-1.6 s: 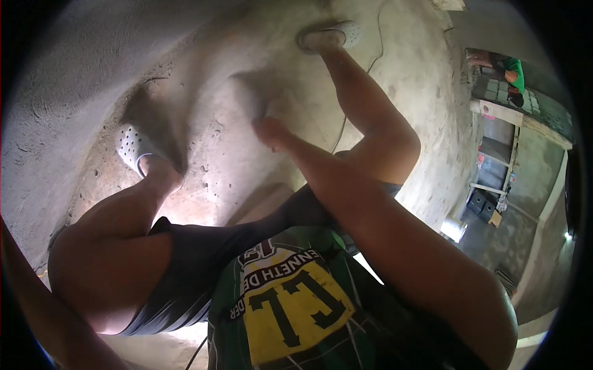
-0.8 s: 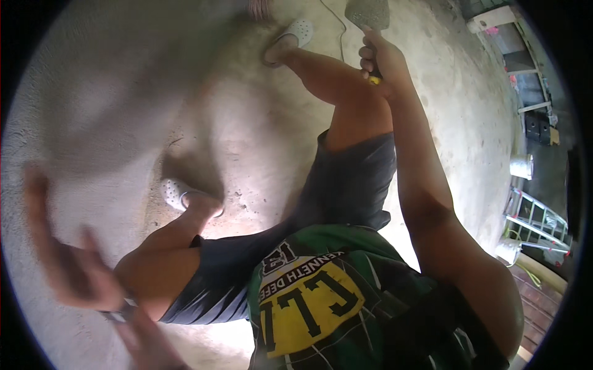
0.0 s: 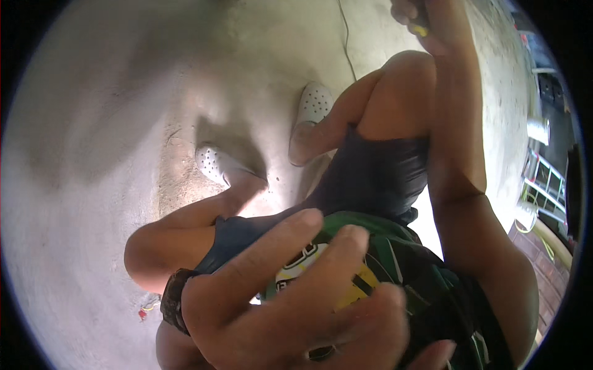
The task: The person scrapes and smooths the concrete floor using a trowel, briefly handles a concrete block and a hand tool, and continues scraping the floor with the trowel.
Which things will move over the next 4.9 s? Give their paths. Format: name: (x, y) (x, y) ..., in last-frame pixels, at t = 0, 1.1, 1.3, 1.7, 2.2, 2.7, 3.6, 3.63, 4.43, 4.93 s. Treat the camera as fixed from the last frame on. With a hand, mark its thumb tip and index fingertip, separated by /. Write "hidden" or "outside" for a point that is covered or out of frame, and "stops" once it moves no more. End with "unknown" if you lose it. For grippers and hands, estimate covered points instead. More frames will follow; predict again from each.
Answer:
pointed metal trowel with black and yellow handle: (417, 14) outside outside outside (339, 16) (347, 61) stops
left hand: (361, 291)/(354, 263) (244, 110)/(250, 81) (281, 129)/(294, 94) (121, 89)/(119, 67) (236, 293)/(228, 282) (271, 120)/(267, 119) (300, 151)/(297, 148) (299, 149)/(295, 147) (277, 121)/(273, 118) (297, 138)/(288, 124)
right hand: outside (406, 5)/(411, 25) (414, 17)/(416, 31) (413, 15)/(415, 35) (360, 31)/(369, 35) (376, 78)/(375, 75) (366, 273)/(358, 266) (366, 273)/(357, 267) (381, 285)/(370, 281) (373, 273)/(364, 269)

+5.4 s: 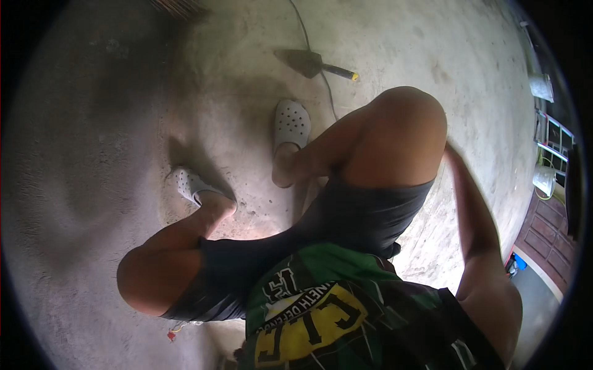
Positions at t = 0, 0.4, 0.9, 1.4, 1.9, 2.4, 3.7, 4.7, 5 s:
pointed metal trowel with black and yellow handle: (315, 65) (315, 65) (286, 53) (285, 70) (284, 59) (282, 48) (283, 35) (261, 72) (254, 93)
left hand: (165, 276)/(162, 267) (65, 253)/(53, 238) (171, 200)/(166, 164) unknown
right hand: (414, 138)/(411, 129) (342, 34)/(349, 30) (290, 55)/(297, 64) (291, 82)/(299, 83) (286, 66)/(296, 75) (280, 64)/(293, 75) (284, 42)/(297, 52) (280, 85)/(275, 83) (271, 99)/(274, 97)

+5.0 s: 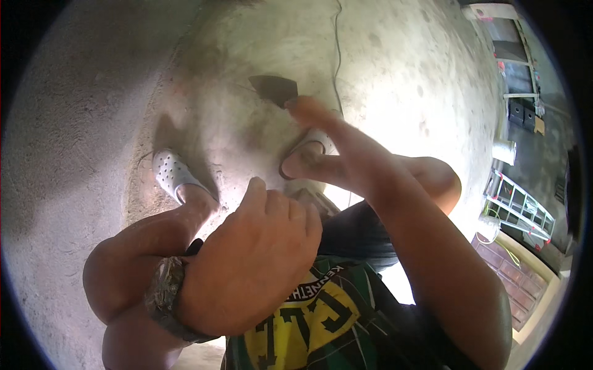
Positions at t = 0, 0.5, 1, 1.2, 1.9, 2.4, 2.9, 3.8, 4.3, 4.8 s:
pointed metal trowel with black and yellow handle: (281, 92) (296, 94) (298, 90) (313, 84) (286, 81) (268, 87) (291, 54) (282, 35) (231, 45) (221, 65)
left hand: (287, 251)/(299, 215) (288, 250)/(301, 217) (292, 255)/(306, 219) (293, 251)/(309, 213) (294, 255)/(309, 216) (298, 255)/(314, 217) (295, 256)/(312, 218) (295, 252)/(311, 214) (293, 255)/(302, 217) (293, 252)/(311, 210)
right hand: (293, 104)/(293, 103) (306, 109)/(306, 106) (299, 105)/(308, 105) (304, 105)/(308, 106) (295, 89)/(304, 92) (297, 92)/(300, 94) (286, 69)/(291, 67) (267, 51)/(272, 50) (244, 58)/(243, 52) (240, 75)/(240, 70)

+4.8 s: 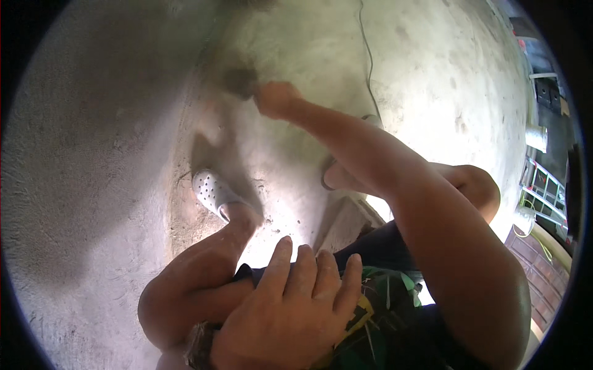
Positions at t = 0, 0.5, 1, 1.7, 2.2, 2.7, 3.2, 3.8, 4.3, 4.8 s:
pointed metal trowel with black and yellow handle: (245, 84) (266, 93) (250, 150) (260, 141) (270, 99) (258, 111) (250, 128) (268, 109) (266, 129) (287, 136)
left hand: (337, 292)/(353, 257) (338, 297)/(341, 262) (337, 294)/(343, 254) (340, 292)/(351, 255) (340, 289)/(351, 256) (336, 291)/(349, 257) (334, 293)/(345, 258) (336, 294)/(347, 257) (338, 294)/(349, 256) (341, 289)/(351, 253)
right hand: (266, 92)/(265, 86) (282, 106)/(277, 99) (269, 156)/(267, 148) (272, 139)/(272, 134) (276, 115)/(279, 113) (267, 119)/(273, 117) (267, 127)/(271, 126) (279, 115)/(284, 114) (286, 124)/(291, 123) (306, 133)/(309, 128)

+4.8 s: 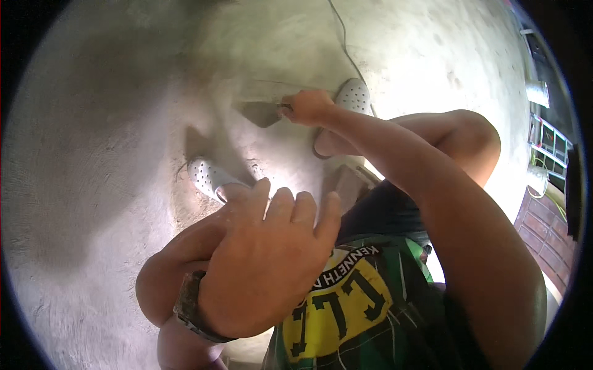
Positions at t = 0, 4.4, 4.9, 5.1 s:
pointed metal trowel with black and yellow handle: (267, 113) hidden (409, 36) (362, 12)
right hand: (284, 106)/(289, 102) (542, 95)/(529, 93) (440, 44)/(442, 52) (383, 19)/(381, 25)

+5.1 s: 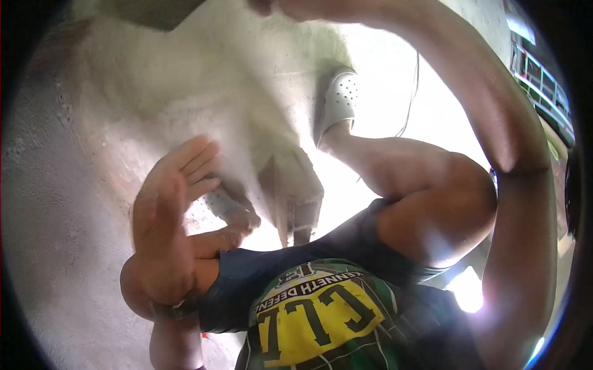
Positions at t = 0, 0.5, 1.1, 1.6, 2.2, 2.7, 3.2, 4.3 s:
pointed metal trowel with black and yellow handle: (171, 9) (168, 212) (213, 282) (263, 241) (290, 218) (216, 49) (71, 35) hidden
gray hollow concrete block: (295, 196) (295, 196) (299, 212) (320, 204) (330, 202) (346, 193) stops
left hand: (157, 171)/(194, 141) (167, 222)/(193, 200) (230, 294)/(249, 305) (286, 262)/(297, 274) (316, 240)/(324, 252) (211, 155)/(325, 166) (33, 93)/(67, 63) (556, 193)/(499, 147)
right hand: (208, 3)/outside (199, 254)/(201, 222) (307, 209)/(300, 189) (350, 189)/(347, 175) (376, 200)/(376, 177) (519, 68)/(508, 55) (524, 58)/(521, 50) (554, 173)/(501, 84)

